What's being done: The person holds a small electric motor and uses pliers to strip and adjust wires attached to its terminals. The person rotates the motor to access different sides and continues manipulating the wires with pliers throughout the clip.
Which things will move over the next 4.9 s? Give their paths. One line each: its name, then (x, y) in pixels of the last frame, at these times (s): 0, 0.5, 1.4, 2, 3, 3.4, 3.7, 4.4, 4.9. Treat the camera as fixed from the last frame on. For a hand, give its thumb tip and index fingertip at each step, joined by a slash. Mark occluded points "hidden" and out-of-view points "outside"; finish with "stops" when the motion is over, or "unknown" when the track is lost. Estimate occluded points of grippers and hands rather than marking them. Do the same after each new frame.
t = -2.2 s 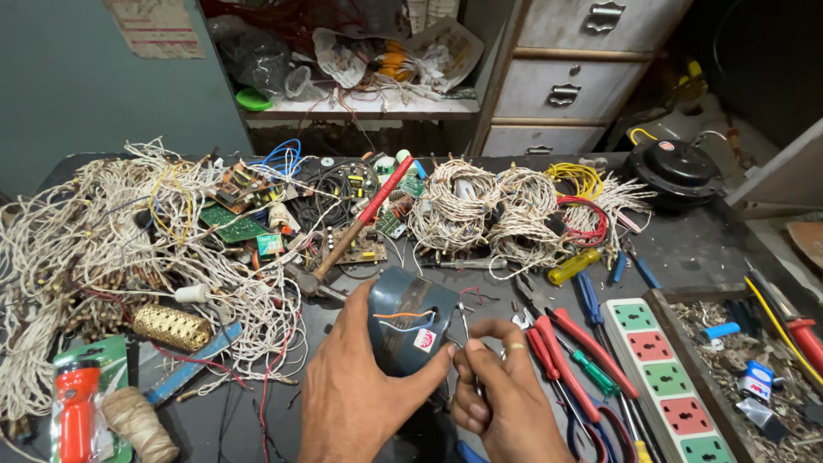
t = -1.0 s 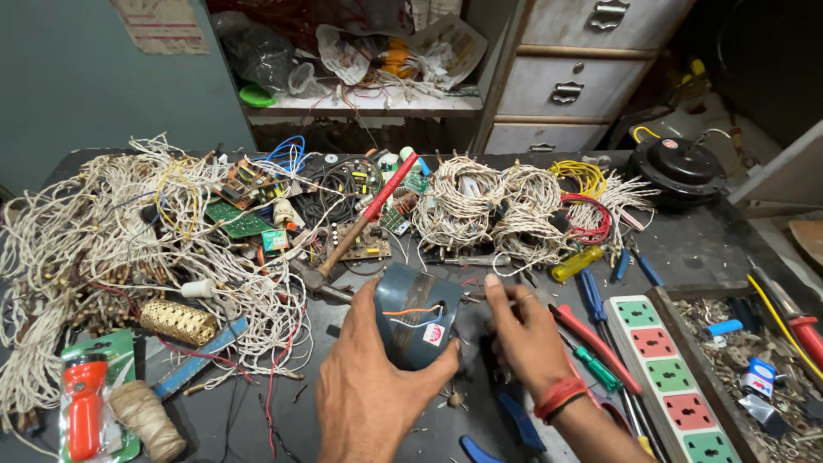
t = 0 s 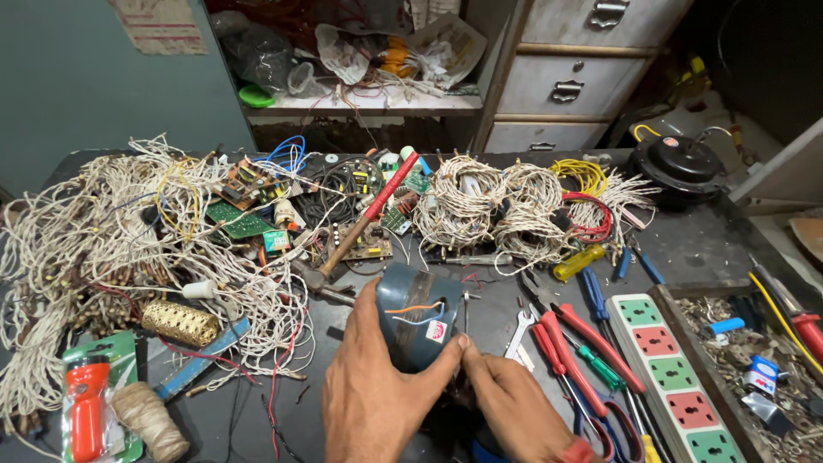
small silver wrench: (465, 328) (472, 343) (486, 295) (484, 302) (477, 345) (480, 334) (461, 309) (489, 268) (486, 302)
left hand: (459, 342)/(372, 271) (460, 350)/(376, 272) (456, 350)/(378, 274) (458, 348)/(376, 274) (454, 353)/(378, 275) (459, 358)/(375, 277) (457, 361)/(380, 273) (454, 358)/(382, 276) (453, 351)/(382, 273)
right hand: (467, 348)/(468, 392) (453, 399)/(444, 363) (491, 253)/(492, 280) (486, 310)/(494, 287) (474, 314)/(481, 385) (469, 392)/(453, 361) (452, 329)/(450, 312) (488, 224)/(485, 250) (490, 296)/(492, 252)

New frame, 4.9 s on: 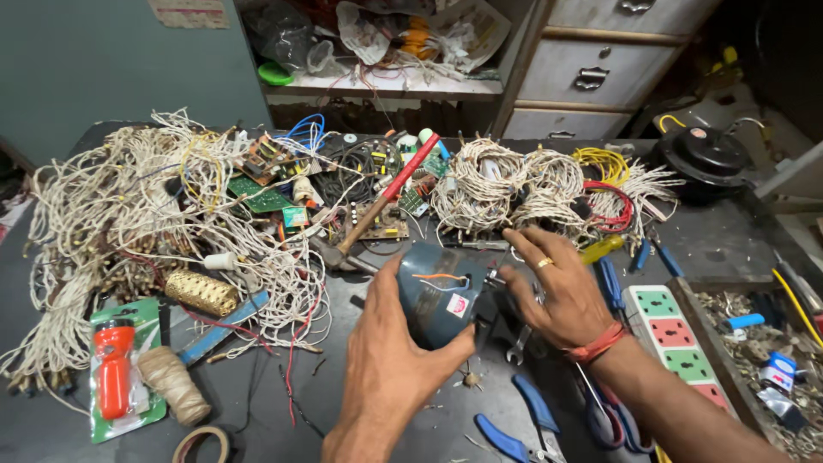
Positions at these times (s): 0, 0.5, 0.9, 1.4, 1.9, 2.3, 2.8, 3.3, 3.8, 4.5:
small silver wrench: (499, 283) (492, 279) (487, 279) (490, 314) (497, 315) (496, 308) (487, 302) (487, 263) (495, 239) (491, 247)
right hand: (503, 277)/(507, 233) (501, 283)/(503, 267) (491, 286)/(504, 314) (492, 278)/(494, 341) (478, 364)/(481, 316) (489, 360)/(477, 342) (471, 345)/(465, 311) (488, 267)/(490, 249) (499, 193)/(488, 231) (491, 205)/(491, 210)

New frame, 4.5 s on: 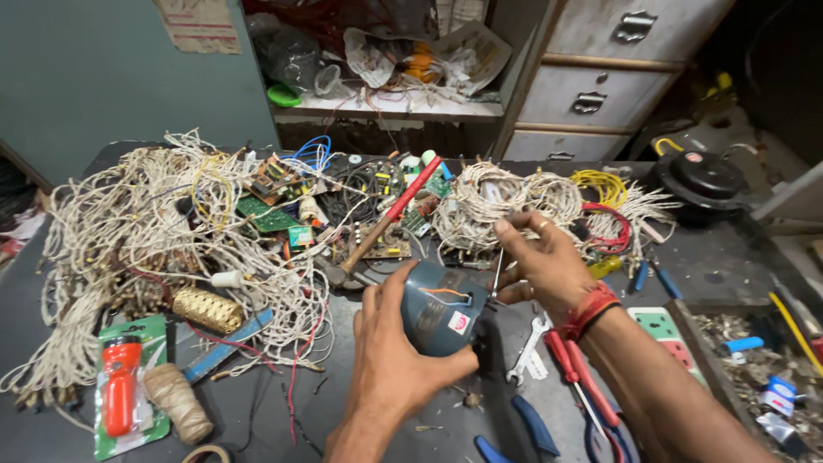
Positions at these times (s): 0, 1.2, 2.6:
small silver wrench: (499, 266) (563, 307) (502, 303)
left hand: (467, 354)/(409, 259) (476, 348)/(402, 279) (475, 354)/(393, 294)
right hand: (499, 226)/(499, 230) (575, 290)/(577, 269) (511, 307)/(505, 279)

